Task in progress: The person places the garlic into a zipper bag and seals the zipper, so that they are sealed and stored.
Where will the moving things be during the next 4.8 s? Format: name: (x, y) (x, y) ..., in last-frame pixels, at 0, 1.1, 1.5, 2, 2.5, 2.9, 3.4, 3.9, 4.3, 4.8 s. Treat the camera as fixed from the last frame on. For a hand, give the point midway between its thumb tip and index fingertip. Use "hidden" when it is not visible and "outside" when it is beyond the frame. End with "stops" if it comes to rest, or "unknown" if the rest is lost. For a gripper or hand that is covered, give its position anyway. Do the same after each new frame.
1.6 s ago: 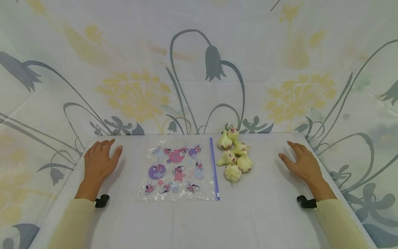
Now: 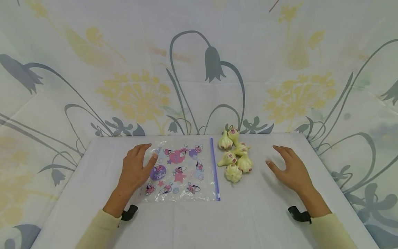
left hand: (155, 150) (181, 158) (192, 159) (204, 160) (212, 164) (217, 167) (217, 170) stops
right hand: (271, 154) (258, 157) (255, 160) (251, 162) (245, 166) (240, 171) (231, 179) (226, 189) (224, 194) (223, 196)

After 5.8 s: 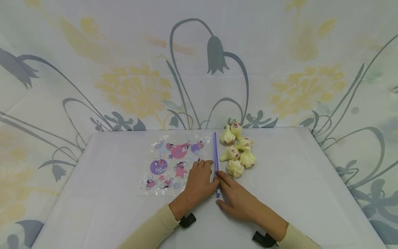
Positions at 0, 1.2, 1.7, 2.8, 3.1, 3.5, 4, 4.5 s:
left hand: (215, 169) (216, 184) (215, 182) (211, 184) (210, 185) (213, 186) stops

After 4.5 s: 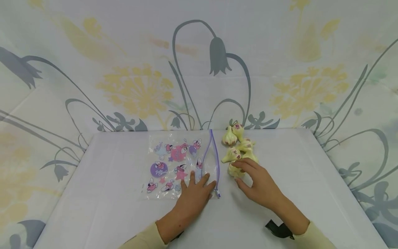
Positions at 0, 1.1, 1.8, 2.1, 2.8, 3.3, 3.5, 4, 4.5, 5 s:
garlic bulb: (235, 170) (234, 171) (231, 172) (228, 167) (216, 161) (211, 160) (210, 159) (208, 155) (204, 150) (200, 149)
right hand: (234, 172) (236, 170) (233, 171) (229, 168) (219, 161) (212, 159) (211, 158) (209, 152) (208, 150) (206, 150)

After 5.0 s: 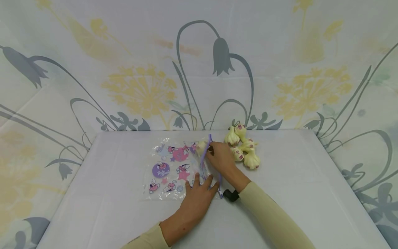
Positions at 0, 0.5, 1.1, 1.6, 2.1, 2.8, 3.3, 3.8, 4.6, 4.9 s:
garlic bulb: (251, 160) (251, 160) (251, 160) (251, 160) (251, 160) (253, 162) (257, 162) (255, 158) (236, 155) (229, 155)
right hand: (209, 150) (210, 150) (219, 154) (230, 155) (241, 156) (252, 159) (258, 162) (254, 159) (239, 156) (230, 156)

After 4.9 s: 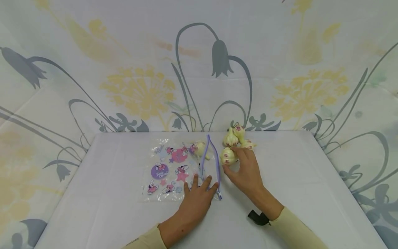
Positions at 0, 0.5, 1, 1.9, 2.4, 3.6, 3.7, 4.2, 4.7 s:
garlic bulb: (228, 156) (214, 157) (211, 154) (201, 152) (199, 151) stops
right hand: (229, 158) (216, 157) (212, 154) (209, 153) (207, 153) (214, 155) (216, 155) (227, 153) (233, 153)

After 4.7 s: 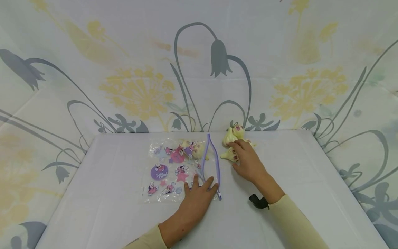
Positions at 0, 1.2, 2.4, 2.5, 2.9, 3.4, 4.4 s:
garlic bulb: (231, 155) (229, 154) (212, 158) (211, 157) (208, 155) (202, 153) (199, 152)
right hand: (233, 153) (233, 152) (215, 157) (214, 157) (212, 155) (210, 152) (206, 155)

